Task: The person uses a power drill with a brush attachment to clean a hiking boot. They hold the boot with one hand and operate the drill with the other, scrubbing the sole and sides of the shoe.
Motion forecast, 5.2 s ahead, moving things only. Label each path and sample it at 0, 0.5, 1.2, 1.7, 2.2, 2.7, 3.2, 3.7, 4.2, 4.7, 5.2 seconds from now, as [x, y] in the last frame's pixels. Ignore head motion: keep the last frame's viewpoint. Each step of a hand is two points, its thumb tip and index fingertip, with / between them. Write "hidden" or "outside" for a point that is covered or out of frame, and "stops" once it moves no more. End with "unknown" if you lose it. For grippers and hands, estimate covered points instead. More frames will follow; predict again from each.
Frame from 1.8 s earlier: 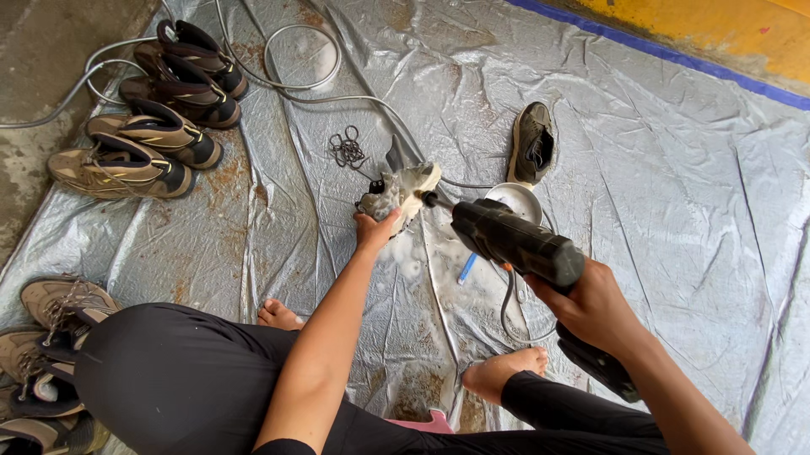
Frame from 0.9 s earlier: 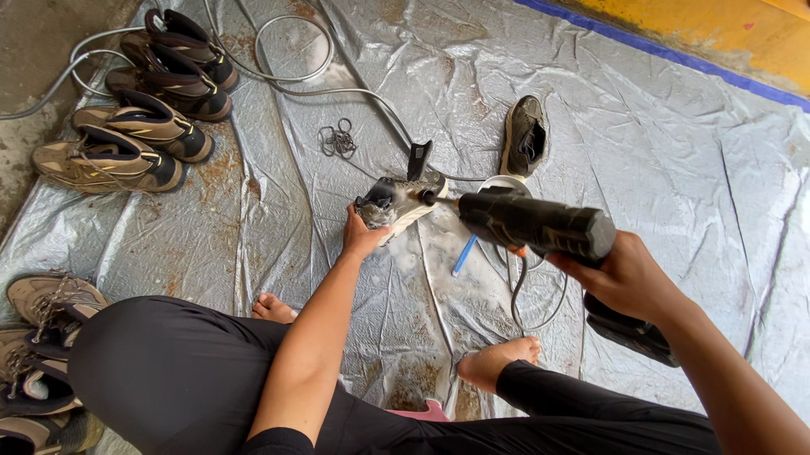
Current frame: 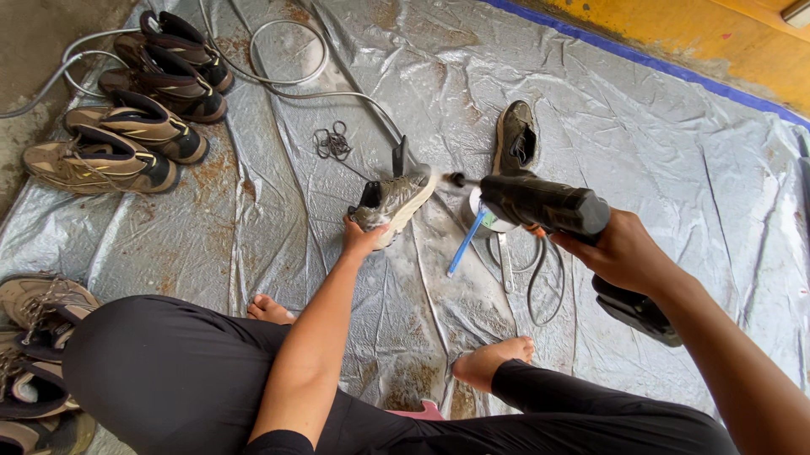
olive sneaker with cream sole: [395, 200] [392, 208] [391, 195] [398, 199] [405, 204] [406, 215] [411, 223] [411, 228] [419, 221] [409, 204] [406, 206]
black cordless drill-style cleaning gun: [549, 209] [555, 215] [559, 274] [549, 264] [551, 245] [543, 237] [541, 240] [536, 243] [499, 275] [467, 228] [465, 248]
left hand: [388, 226]/[353, 214] [384, 227]/[359, 229] [395, 212]/[356, 207] [410, 220]/[374, 202] [408, 230]/[362, 204] [404, 246]/[365, 215] [401, 263]/[385, 222] [399, 272]/[383, 230] [430, 264]/[390, 233] [428, 240]/[395, 213] [420, 247]/[382, 218]
right hand: [559, 241]/[569, 234] [569, 248]/[575, 240] [574, 316]/[580, 302] [562, 307]/[567, 291] [561, 282]/[571, 276] [554, 272]/[563, 265] [552, 275]/[560, 270] [550, 277]/[568, 279] [536, 312]/[540, 307] [499, 259]/[494, 241] [500, 277]/[492, 264]

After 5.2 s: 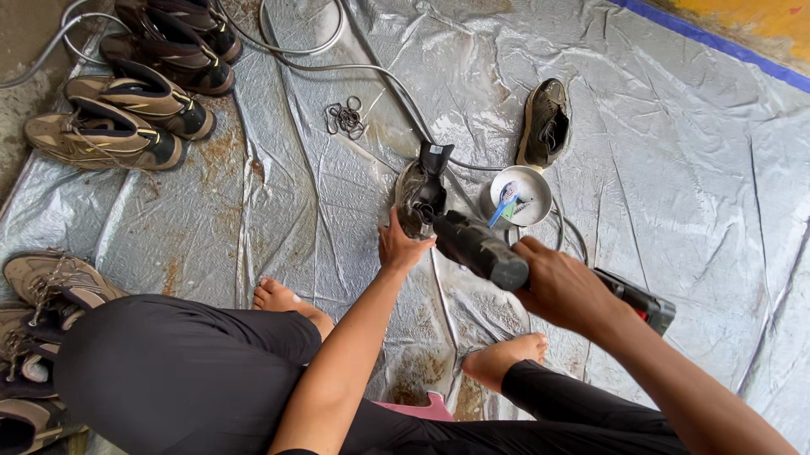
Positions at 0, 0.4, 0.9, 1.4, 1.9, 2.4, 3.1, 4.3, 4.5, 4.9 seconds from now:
olive sneaker with cream sole: [420, 195] [419, 188] [420, 187] [418, 185] [419, 193] [419, 195] [438, 217] [413, 192] [403, 208] [403, 210]
black cordless drill-style cleaning gun: [485, 252] [471, 238] [467, 218] [474, 209] [486, 253] [497, 256] [590, 223] [577, 257] [535, 260] [505, 264]
left hand: [434, 240]/[395, 205] [435, 233]/[402, 202] [444, 235]/[402, 206] [438, 226]/[400, 195] [426, 232]/[394, 204] [427, 240]/[396, 204] [413, 235]/[427, 233] [423, 230]/[401, 212] [424, 245]/[382, 219] [425, 256]/[385, 233]
right hand: [521, 287]/[513, 271] [501, 274]/[501, 252] [495, 252]/[496, 232] [494, 245]/[495, 230] [516, 295]/[512, 277] [531, 294]/[524, 278] [607, 270]/[611, 254] [595, 303]/[606, 297] [554, 299]/[564, 292] [532, 303]/[532, 294]

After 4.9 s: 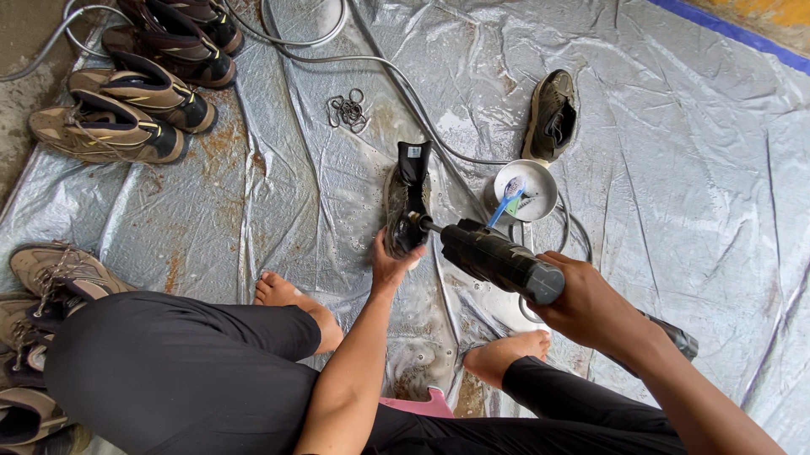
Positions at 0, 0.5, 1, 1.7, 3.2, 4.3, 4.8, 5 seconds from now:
olive sneaker with cream sole: [406, 205] [410, 207] [411, 204] [410, 199] [402, 184] stops
black cordless drill-style cleaning gun: [506, 260] [518, 251] [490, 254] [484, 251] [546, 209] [547, 230] [536, 226] [517, 238]
left hand: [427, 252]/[388, 227] [392, 228]/[415, 233] [386, 219]/[418, 230] [384, 211]/[414, 225] [376, 186]/[385, 206] [374, 179]/[370, 189] [370, 184]/[374, 197] [369, 184]/[378, 202]
right hand: [533, 301]/[534, 292] [538, 291]/[547, 285] [536, 297]/[522, 272] [502, 292]/[507, 268] [556, 243]/[565, 231] [557, 264]/[564, 253] [546, 260]/[550, 244] [537, 274]/[536, 265]

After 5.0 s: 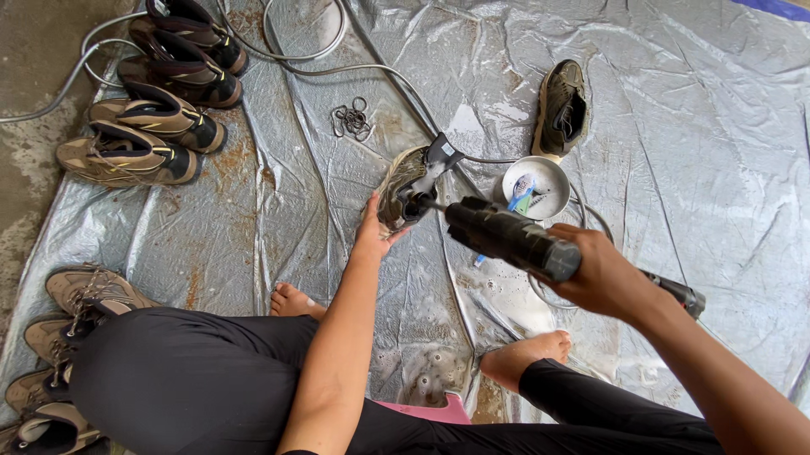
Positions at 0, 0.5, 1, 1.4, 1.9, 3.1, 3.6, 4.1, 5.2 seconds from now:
olive sneaker with cream sole: [408, 190] [413, 188] [401, 174] [429, 154] [421, 156] [397, 197] [399, 197] [399, 200] [408, 208]
black cordless drill-style cleaning gun: [516, 240] [491, 245] [582, 250] [655, 245] [645, 261] [475, 256] [480, 257] [475, 255] [552, 276]
left hand: [373, 191]/[385, 208] [383, 186]/[391, 209] [387, 193]/[364, 189] [430, 209]/[392, 177] [412, 190]/[379, 169] [367, 209]/[384, 215] [368, 208]/[387, 214] [370, 211]/[387, 217] [379, 235]/[395, 241]
right hand: [539, 276]/[538, 268] [517, 288]/[519, 267] [589, 287]/[607, 268] [645, 285]/[664, 300] [639, 303]/[649, 283] [508, 297]/[508, 276] [516, 297]/[511, 275] [510, 293]/[504, 275] [564, 314]/[581, 306]

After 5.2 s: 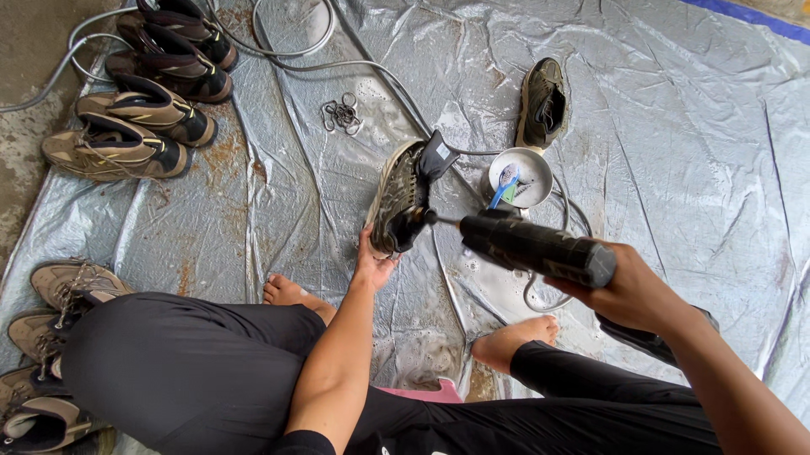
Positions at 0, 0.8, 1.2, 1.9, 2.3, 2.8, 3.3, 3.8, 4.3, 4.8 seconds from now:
black cordless drill-style cleaning gun: [540, 249] [564, 250] [557, 241] [535, 256] [533, 265] [528, 246] [517, 246] [514, 258] [513, 260] [506, 252]
left hand: [372, 225]/[388, 232] [382, 221]/[380, 221] [378, 217]/[376, 222] [359, 210]/[371, 223] [357, 214]/[372, 227] [356, 209]/[375, 224] [361, 208]/[380, 224] [363, 206]/[379, 223] [363, 202]/[380, 223] [364, 198]/[380, 221]
right hand: [552, 283]/[568, 276] [574, 289]/[582, 283] [565, 276]/[573, 266] [548, 290]/[564, 290] [546, 299]/[551, 292] [541, 279]/[548, 270] [528, 281]/[535, 271] [529, 292]/[534, 284] [532, 293]/[541, 288] [524, 289]/[536, 281]

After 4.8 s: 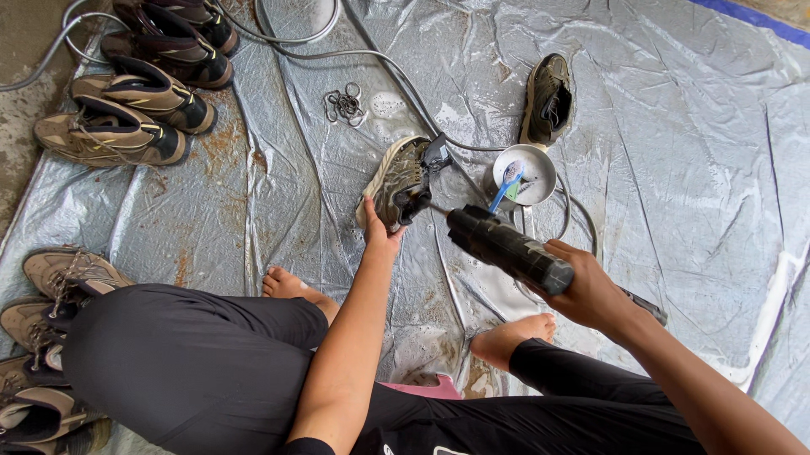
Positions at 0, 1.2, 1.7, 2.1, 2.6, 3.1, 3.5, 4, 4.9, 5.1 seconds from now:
olive sneaker with cream sole: [400, 186] [400, 185] [402, 184] [400, 163] [429, 146] [392, 177] [392, 186] [387, 193] stops
black cordless drill-style cleaning gun: [511, 249] [520, 253] [529, 268] [553, 266] [561, 279] [571, 283] [564, 258] [547, 280] [551, 235] [534, 249]
left hand: [366, 190]/[381, 213] [379, 186]/[387, 207] [404, 224]/[383, 201] [393, 180]/[370, 170] [430, 183]/[392, 150] [381, 188]/[366, 194] [386, 194]/[375, 194] [365, 204]/[354, 224] [365, 205]/[357, 233] [367, 205]/[357, 232]
right hand: [529, 287]/[541, 278] [529, 285]/[539, 284] [547, 301]/[552, 298] [568, 310]/[573, 296] [578, 321]/[581, 301] [581, 322]/[589, 316] [567, 298]/[579, 290] [562, 318]/[574, 316] [555, 272]/[568, 272] [543, 285]/[555, 279]

